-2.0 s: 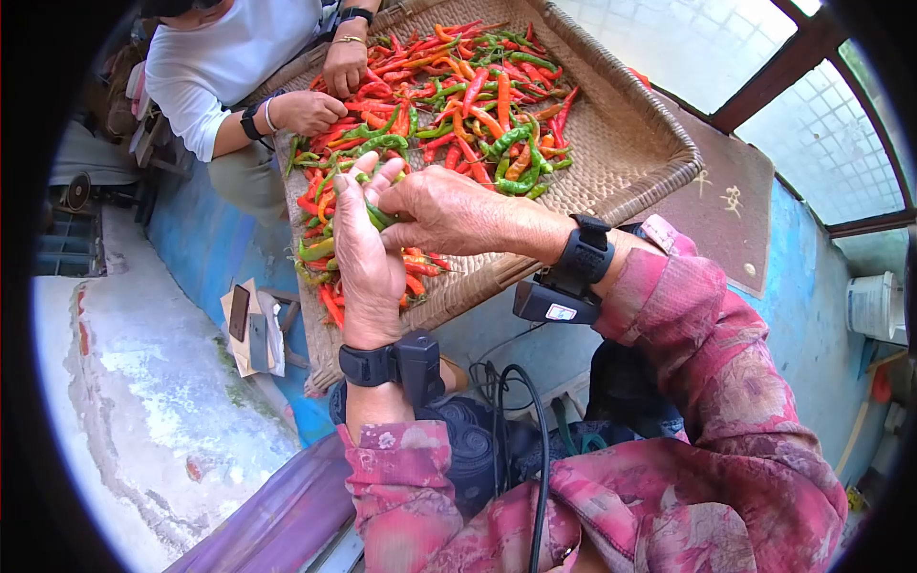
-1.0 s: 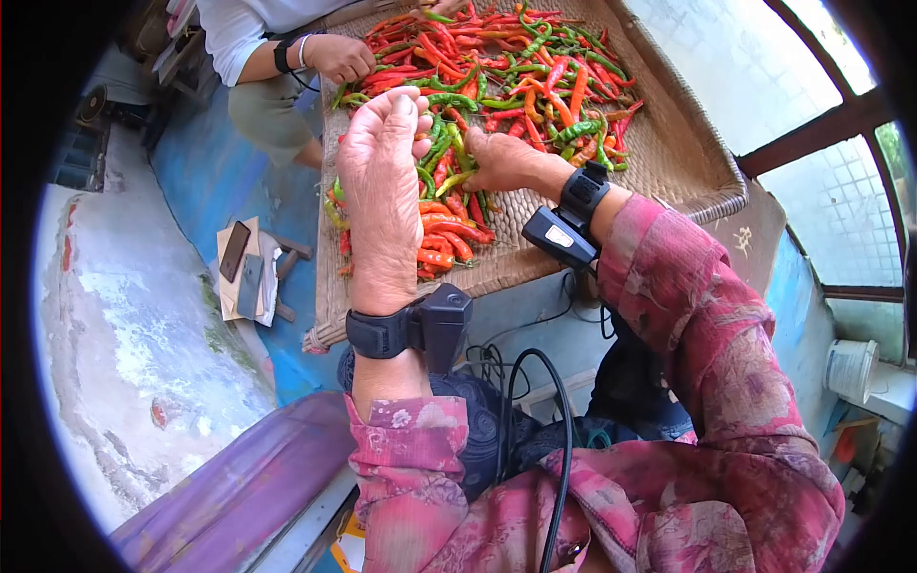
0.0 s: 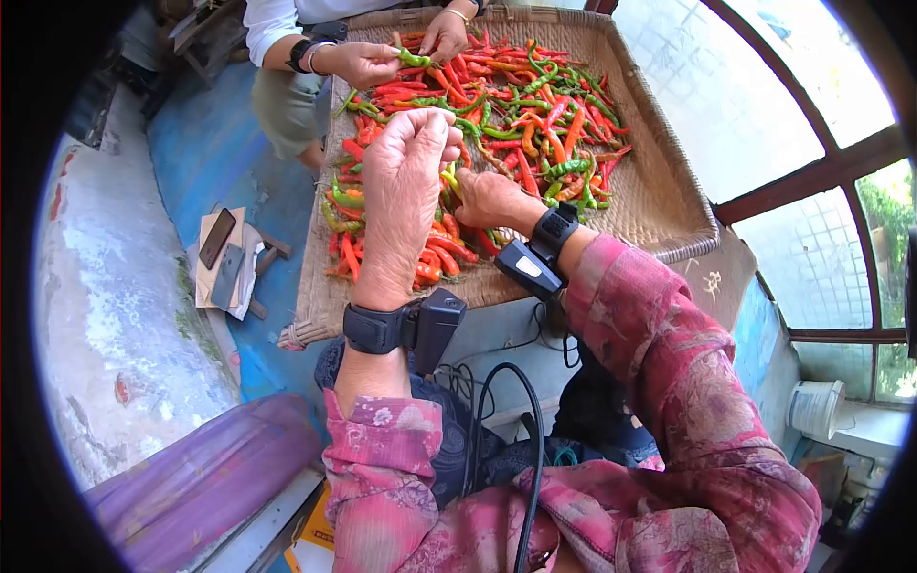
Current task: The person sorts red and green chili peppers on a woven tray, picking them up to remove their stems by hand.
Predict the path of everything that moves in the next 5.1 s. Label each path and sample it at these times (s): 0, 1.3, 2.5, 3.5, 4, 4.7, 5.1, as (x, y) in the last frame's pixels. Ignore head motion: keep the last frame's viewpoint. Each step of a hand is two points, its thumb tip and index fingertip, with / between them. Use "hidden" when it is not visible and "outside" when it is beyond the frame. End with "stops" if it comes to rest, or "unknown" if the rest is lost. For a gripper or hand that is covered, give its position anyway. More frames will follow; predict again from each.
large pale green pepper: hidden (511, 68) (344, 126) (525, 106) (550, 84) hidden hidden
yellow-green chili: (450, 179) (537, 96) (441, 156) (501, 126) (527, 114) stops
long curved red chili: hidden (459, 125) (338, 157) (445, 144) (410, 147) (397, 154) (401, 151)
olive green chili: hidden hidden (410, 165) (474, 226) (464, 197) (453, 147) (460, 161)
wrinkled dark green chili: hidden (502, 170) (409, 194) (484, 201) (462, 218) (461, 198) (462, 218)
left hand: (439, 115)/(452, 120) (445, 114)/(462, 119) (371, 110)/(369, 111) (502, 145)/(503, 152) (456, 126)/(470, 127) (432, 112)/(446, 108) (436, 122)/(451, 133)
right hand: (463, 208)/(471, 187) (470, 129)/(495, 116) (474, 172)/(478, 177) (557, 67)/(519, 80) (578, 73)/(560, 82) (465, 155)/(472, 168) (476, 185)/(480, 187)

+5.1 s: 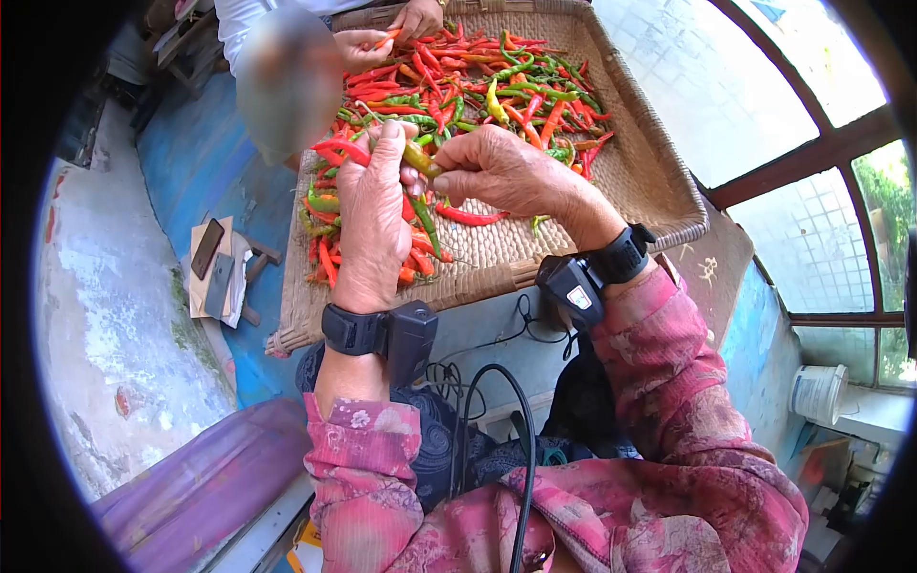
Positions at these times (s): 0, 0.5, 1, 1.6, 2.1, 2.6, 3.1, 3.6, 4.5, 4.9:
long curved red chili: (358, 155) (364, 157) (358, 155) (357, 155) (362, 154) (397, 169) (393, 182) (418, 179) hidden hidden
wrinkled dark green chili: (424, 218) (439, 201) (445, 205) (417, 152) hidden hidden hidden hidden hidden hidden
left hand: (390, 122)/(408, 132) (378, 114)/(425, 117) (379, 114)/(436, 116) (378, 114)/(420, 119) (366, 116)/(430, 116) (341, 115)/(418, 111) (347, 117)/(381, 103) (323, 120)/(357, 106) (350, 114)/(370, 105) (384, 118)/(400, 117)
right hand: (437, 182)/(444, 184) (480, 109)/(492, 104) (411, 181)/(420, 187) (432, 179)/(447, 193) (412, 188)/(419, 179) (418, 198)/(423, 191) (415, 219)/(417, 212) (462, 189)/(460, 190) (456, 196)/(442, 191) (443, 177)/(463, 168)

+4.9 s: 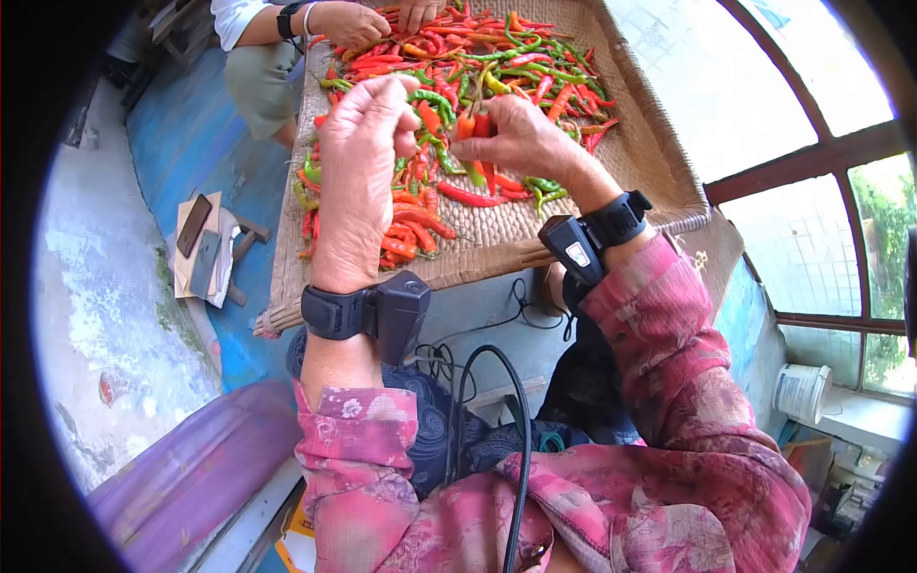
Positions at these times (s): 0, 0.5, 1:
short orange chili: (464, 126) (465, 97) (426, 85)
tapered red chili: (483, 138) (489, 126) (473, 111)
slim light green chili: (476, 172) (486, 215) (486, 215)
left hand: (398, 83)/(414, 85) (478, 121)/(485, 113) (456, 101)/(469, 109)
right hand: (451, 151)/(470, 143) (461, 103)/(473, 123) (479, 79)/(471, 86)

